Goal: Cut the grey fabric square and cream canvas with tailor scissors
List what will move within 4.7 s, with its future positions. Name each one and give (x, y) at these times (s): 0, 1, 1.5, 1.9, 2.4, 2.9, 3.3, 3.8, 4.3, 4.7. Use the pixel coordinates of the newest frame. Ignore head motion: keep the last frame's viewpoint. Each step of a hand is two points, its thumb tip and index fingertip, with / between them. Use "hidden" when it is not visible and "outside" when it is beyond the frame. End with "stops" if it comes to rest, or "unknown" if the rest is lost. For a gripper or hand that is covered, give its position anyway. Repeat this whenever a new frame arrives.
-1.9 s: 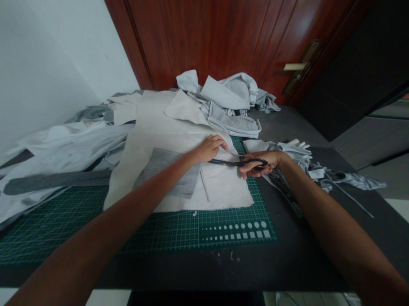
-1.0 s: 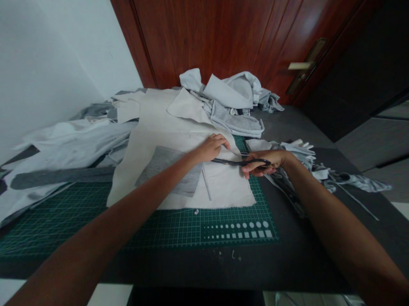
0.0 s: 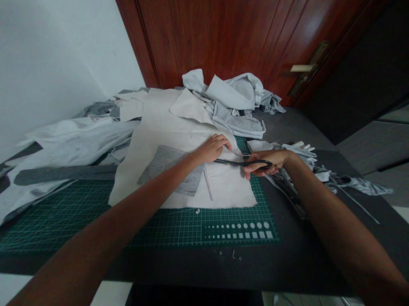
black tailor scissors: (243, 164) (234, 166) (235, 166) (235, 166) (233, 166) (240, 180) (242, 186) (241, 188) stops
grey fabric square: (174, 170) (181, 175) (182, 174) (181, 175) (180, 174) (175, 185) stops
left hand: (220, 147)/(230, 151) (187, 151)/(191, 152) (189, 151)/(189, 155) (190, 150)/(190, 155) (189, 150)/(189, 155) (191, 158)/(190, 164) (195, 165)/(198, 168) stops
right hand: (245, 172)/(248, 180) (244, 169)/(247, 184) (245, 171)/(250, 184) (244, 171)/(248, 184) (246, 171)/(245, 185) (253, 201)/(254, 202) (255, 203)/(256, 209) (254, 205)/(256, 212) (253, 199)/(253, 213) (255, 199)/(254, 212)

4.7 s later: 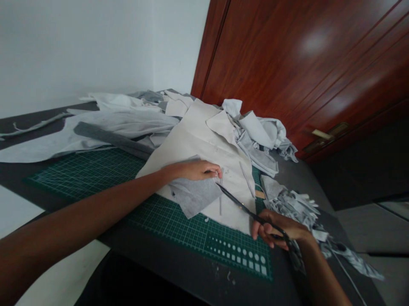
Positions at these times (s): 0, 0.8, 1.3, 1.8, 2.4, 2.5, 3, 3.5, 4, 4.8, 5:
right hand: (267, 227)/(255, 241) (259, 226)/(253, 240) (257, 224)/(252, 241) (257, 222)/(253, 240) (256, 222)/(252, 240) stops

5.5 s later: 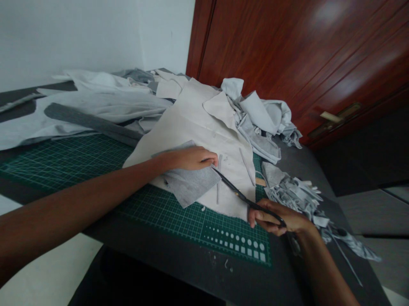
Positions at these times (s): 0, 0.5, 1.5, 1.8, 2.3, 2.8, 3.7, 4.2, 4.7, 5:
black tailor scissors: (247, 200) (247, 200) (246, 200) (244, 199) (244, 198) (245, 198) (244, 197) (243, 197) (241, 192) (241, 197)
left hand: (212, 163)/(216, 168) (212, 163)/(215, 169) (212, 162)/(217, 169) (213, 161)/(217, 169) (212, 162)/(217, 169) (213, 162)/(216, 169) (213, 161)/(216, 169) (215, 169)/(216, 172) (218, 173)/(214, 175) (215, 173)/(221, 171)
right hand: (254, 215)/(253, 228) (253, 213)/(253, 229) (256, 213)/(247, 228) (255, 212)/(245, 227) (253, 207)/(246, 227) (251, 208)/(245, 226) (250, 207)/(245, 225) (248, 209)/(244, 225) (255, 216)/(246, 214) (251, 221)/(247, 223)

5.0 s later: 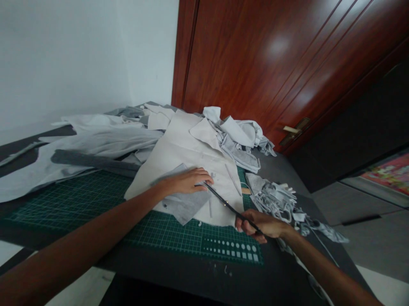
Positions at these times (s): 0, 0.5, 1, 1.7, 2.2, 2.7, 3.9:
black tailor scissors: (231, 208) (232, 215) (224, 210) (219, 205) (219, 204) stops
left hand: (207, 191)/(212, 188) (200, 182)/(199, 186) (197, 179)/(199, 185) (190, 177)/(200, 183) (193, 174)/(200, 180) (195, 175)/(200, 182) (194, 171)/(193, 177)
right hand: (242, 227)/(240, 231) (252, 229)/(247, 238) (239, 222)/(237, 232) (231, 214)/(230, 224) (229, 210)/(228, 221) stops

